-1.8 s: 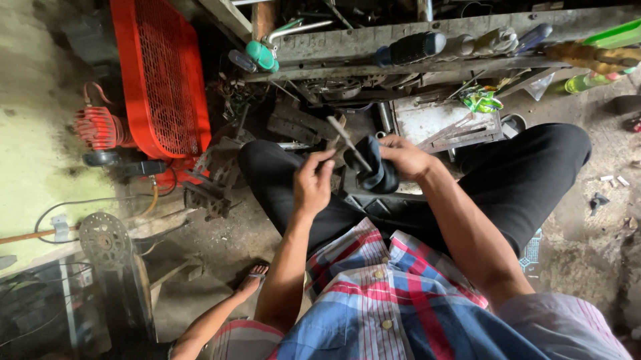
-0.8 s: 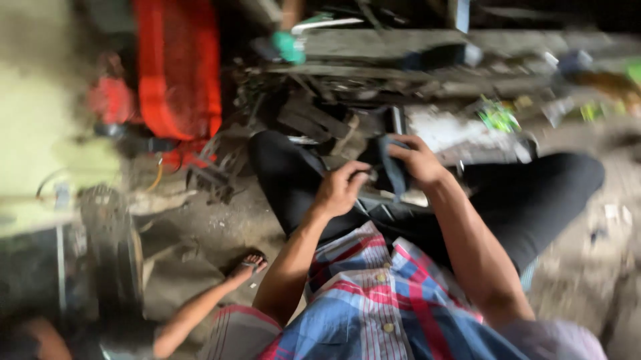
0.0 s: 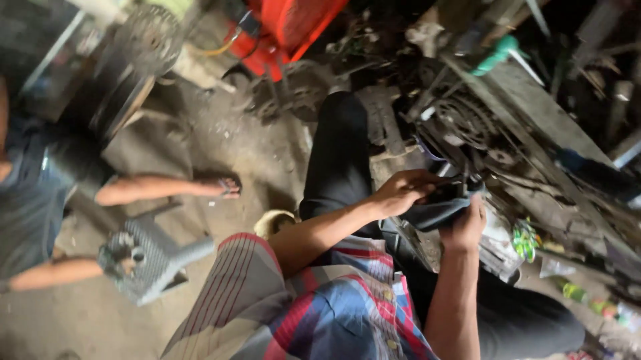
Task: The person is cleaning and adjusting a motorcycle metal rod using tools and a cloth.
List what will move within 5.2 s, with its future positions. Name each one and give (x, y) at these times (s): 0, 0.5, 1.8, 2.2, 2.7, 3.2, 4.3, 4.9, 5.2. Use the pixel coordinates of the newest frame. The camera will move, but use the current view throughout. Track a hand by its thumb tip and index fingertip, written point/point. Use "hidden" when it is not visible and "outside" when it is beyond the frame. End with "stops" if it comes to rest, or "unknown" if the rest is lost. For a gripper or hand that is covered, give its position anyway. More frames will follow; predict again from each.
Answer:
metal T-handle socket wrench: (451, 181) hidden (435, 140) (453, 166) (441, 178) (417, 171) (418, 171) (431, 155) (411, 115)
dark blue-grey cloth: (442, 205) (448, 191) (441, 188) (445, 180) (439, 181) (418, 182) (432, 183) (426, 172) (421, 177)
left hand: (431, 191)/(441, 183) (433, 177)/(437, 163) (411, 146)/(410, 135) (431, 174)/(426, 163) (436, 203)/(446, 173) (413, 153)/(419, 151) (406, 160)/(402, 165) (417, 160)/(399, 176) (400, 118)/(382, 138)
right hand: (475, 191)/(462, 185) (454, 187)/(453, 184) (448, 199)/(450, 182) (441, 182)/(450, 171) (440, 186)/(442, 177) (418, 189)/(425, 181) (428, 185)/(437, 179) (424, 176)/(432, 170) (429, 175)/(430, 171)

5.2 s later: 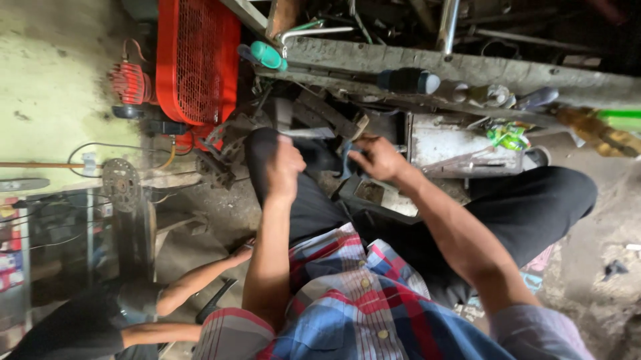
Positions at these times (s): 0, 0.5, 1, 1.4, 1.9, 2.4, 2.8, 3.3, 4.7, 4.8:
metal T-handle socket wrench: (290, 130) (304, 138) (311, 143) (303, 145) (316, 148) (303, 148) (312, 151) (312, 153) (295, 140) (298, 141)
dark blue-grey cloth: (348, 160) (351, 168) (356, 168) (364, 161) (366, 169) (362, 169) (366, 172) (363, 168) (368, 121) (374, 125)
left hand: (284, 139)/(287, 162) (293, 144)/(293, 170) (317, 148)/(324, 137) (314, 146)/(317, 139) (333, 151)/(333, 143) (322, 148)/(321, 141) (328, 151)/(327, 143) (327, 152)/(327, 145) (309, 140)/(309, 135) (308, 140)/(311, 136)
right hand: (350, 154)/(351, 149) (351, 152)/(344, 154) (353, 148)/(346, 151) (356, 144)/(352, 142) (362, 142)/(351, 148) (357, 149)/(353, 157) (358, 140)/(352, 147) (357, 144)/(354, 155) (366, 136)/(363, 135) (368, 136)/(371, 128)

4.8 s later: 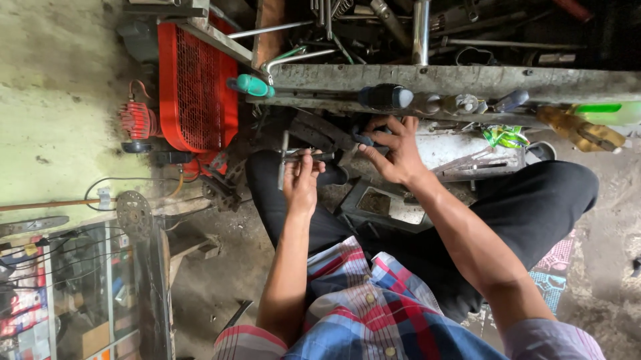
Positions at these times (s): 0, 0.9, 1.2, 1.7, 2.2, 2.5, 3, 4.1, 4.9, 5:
metal T-handle socket wrench: (295, 158) (332, 173) (322, 167) (321, 165) (333, 160) (330, 158) (333, 156) (340, 186) (327, 160) (331, 166)
dark blue-grey cloth: (366, 137) (356, 166) (365, 175) (368, 188) (365, 184) (361, 185) (359, 185) (354, 162) (353, 161) (358, 158)
left hand: (305, 157)/(307, 152) (343, 181)/(344, 176) (332, 174)/(332, 162) (331, 172)/(333, 165) (343, 173)/(345, 168) (341, 171)/(343, 167) (320, 156)/(321, 146) (353, 189)/(344, 175) (327, 151)/(321, 161) (324, 154)/(320, 167)
right hand: (361, 148)/(363, 140) (353, 170)/(351, 164) (364, 155)/(356, 160) (366, 186)/(359, 185) (355, 185)/(356, 189) (355, 179)/(353, 184) (358, 180)/(355, 184) (349, 178)/(344, 180) (347, 184)/(346, 178) (352, 178)/(350, 172)

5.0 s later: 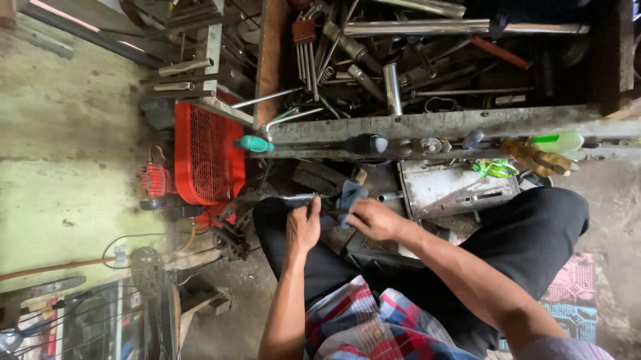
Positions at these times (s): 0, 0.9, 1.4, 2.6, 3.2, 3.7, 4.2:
metal T-handle socket wrench: (327, 210) (335, 224) (343, 197) (327, 196) (308, 201) (337, 204) (338, 200)
dark blue-grey cloth: (350, 201) (356, 202) (363, 193) (361, 200) (357, 199) (362, 209) (362, 214)
left hand: (319, 199)/(317, 212) (335, 193)/(330, 190) (346, 215)/(344, 234) (327, 204)/(334, 196) (300, 200)/(314, 200) (331, 213)/(335, 220) (338, 215)/(338, 214)
right hand: (345, 220)/(344, 214) (350, 228)/(352, 222) (354, 215)/(354, 210) (350, 215)/(345, 210) (355, 208)/(352, 207) (359, 199)/(349, 204) (357, 212)/(351, 219)

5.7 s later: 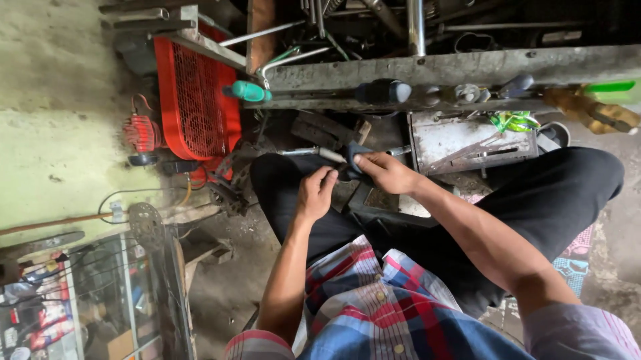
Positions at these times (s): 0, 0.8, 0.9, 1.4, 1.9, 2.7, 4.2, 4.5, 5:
metal T-handle socket wrench: (337, 159) (340, 152) (341, 151) (349, 159) (327, 150) (336, 164) (336, 162) (331, 160) (350, 179)
dark blue-grey cloth: (357, 162) (364, 146) (359, 147) (364, 191) (360, 176) (367, 170) (368, 184) (370, 162) (373, 194)
left hand: (335, 172)/(337, 171) (341, 167)/(343, 172) (342, 167)/(342, 174) (342, 173)/(342, 176) (322, 163)/(326, 166) (323, 171)/(333, 182) (325, 177)/(332, 191) (325, 175)/(331, 189) (340, 193)/(343, 206)
right hand: (357, 160)/(354, 170) (351, 161)/(367, 165) (352, 158)/(366, 169) (364, 158)/(352, 171) (355, 157)/(346, 176) (364, 153)/(359, 161) (356, 159)/(349, 163) (384, 160)/(381, 158) (371, 184)/(366, 181)

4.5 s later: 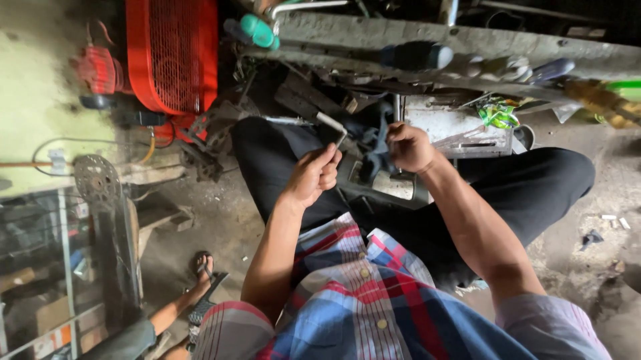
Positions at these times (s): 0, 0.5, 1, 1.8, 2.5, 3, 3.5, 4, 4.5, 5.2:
metal T-handle socket wrench: (338, 132) (349, 156) (356, 163) (348, 174) (373, 147) (377, 141) (363, 141) (350, 140) (369, 154) (368, 188)
dark blue-grey cloth: (376, 140) (368, 174) (372, 152) (348, 192) (385, 162) (387, 161) (406, 166) (411, 161) (387, 180) (382, 170)
left hand: (329, 147)/(334, 164) (339, 169)/(340, 184) (361, 197)/(362, 189) (357, 150)/(365, 145) (368, 145)/(367, 143) (375, 148)/(372, 143) (360, 149)/(358, 147) (353, 156)/(353, 154) (363, 174)/(359, 172) (369, 199)/(375, 177)
right hand: (390, 140)/(387, 138) (369, 163)/(362, 160) (371, 166)/(369, 163) (358, 201)/(362, 193) (391, 168)/(386, 160) (392, 165)/(379, 160) (433, 152)/(408, 145) (412, 175)/(406, 172) (386, 183)/(384, 176) (378, 183)/(377, 177)

